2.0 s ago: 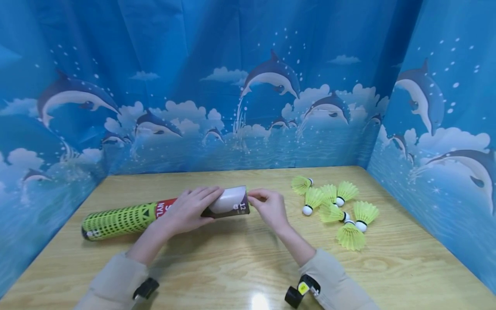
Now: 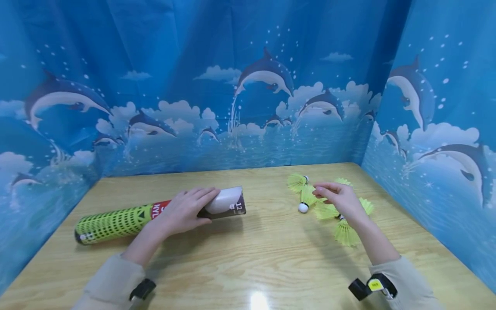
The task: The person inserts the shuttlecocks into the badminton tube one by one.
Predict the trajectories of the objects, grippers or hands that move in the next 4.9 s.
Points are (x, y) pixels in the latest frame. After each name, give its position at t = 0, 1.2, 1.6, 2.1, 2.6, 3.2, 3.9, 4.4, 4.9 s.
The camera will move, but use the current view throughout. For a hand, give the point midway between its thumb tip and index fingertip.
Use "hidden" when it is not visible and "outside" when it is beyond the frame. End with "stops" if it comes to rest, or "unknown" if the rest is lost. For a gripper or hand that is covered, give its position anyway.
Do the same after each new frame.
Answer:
yellow shuttlecock: (346, 232) (346, 232) (347, 233) (347, 229) (337, 222) (314, 209) (276, 199) (260, 198) (250, 198)
right hand: (315, 187) (350, 225) (351, 227) (357, 223) (346, 216) (322, 202) (286, 191) (268, 191) (258, 193)

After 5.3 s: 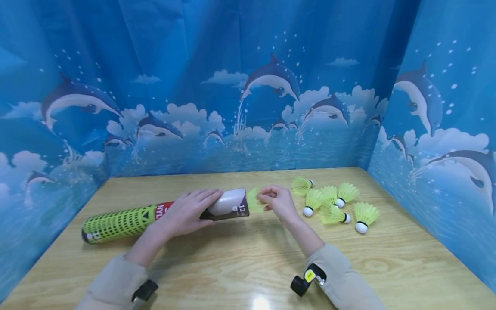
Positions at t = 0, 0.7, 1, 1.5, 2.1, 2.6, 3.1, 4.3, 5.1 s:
right hand: (257, 195) (253, 196) (251, 198) (248, 200) (247, 201) (253, 198) (274, 193) (357, 190) (376, 204)

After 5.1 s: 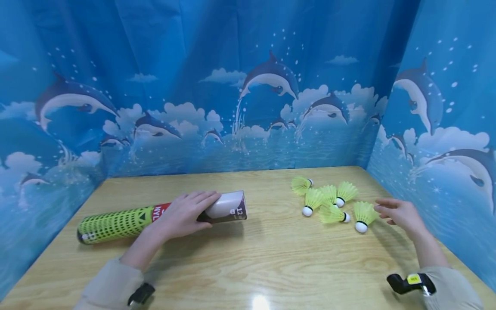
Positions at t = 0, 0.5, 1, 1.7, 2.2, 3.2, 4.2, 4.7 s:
yellow shuttlecock: (364, 216) (366, 219) (367, 214) (348, 202) (335, 199) (294, 196) (258, 199) (251, 198)
right hand: (375, 203) (377, 212) (380, 212) (361, 201) (347, 199) (304, 195) (268, 196) (258, 195)

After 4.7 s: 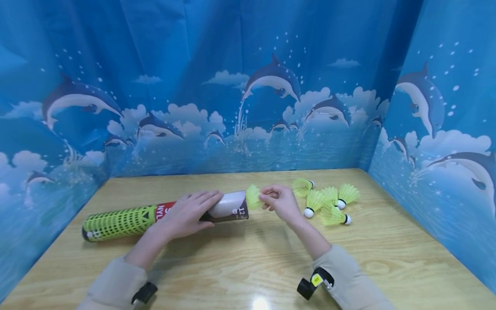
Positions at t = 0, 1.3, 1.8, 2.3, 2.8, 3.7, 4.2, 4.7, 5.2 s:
right hand: (259, 195) (248, 200) (244, 202) (247, 201) (269, 194) (316, 182) (317, 191) stops

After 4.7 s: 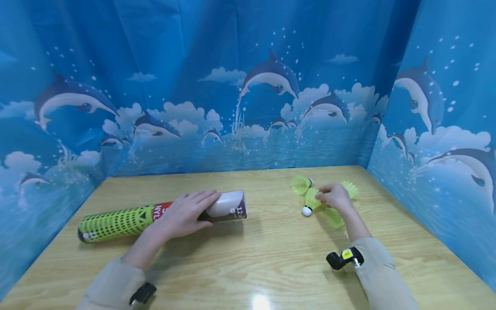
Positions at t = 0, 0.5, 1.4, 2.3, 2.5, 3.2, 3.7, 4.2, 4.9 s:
yellow shuttlecock: (312, 201) (308, 197) (287, 191) (262, 195) (258, 196) (250, 196) (249, 196) (247, 195) hidden
right hand: (318, 194) (316, 193) (296, 190) (273, 196) (268, 199) (255, 200) (251, 200) (247, 202) (243, 206)

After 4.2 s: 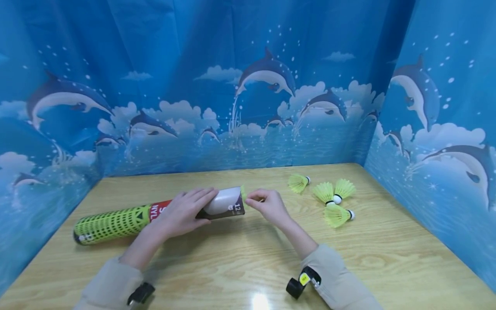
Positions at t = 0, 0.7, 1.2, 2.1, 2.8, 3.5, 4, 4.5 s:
yellow shuttlecock: (339, 215) (339, 215) (339, 215) (339, 215) (339, 215) (337, 217) (333, 217) (325, 223)
right hand: (244, 201) (240, 205) (240, 207) (272, 194) (317, 190) (339, 204) (334, 211) (328, 217)

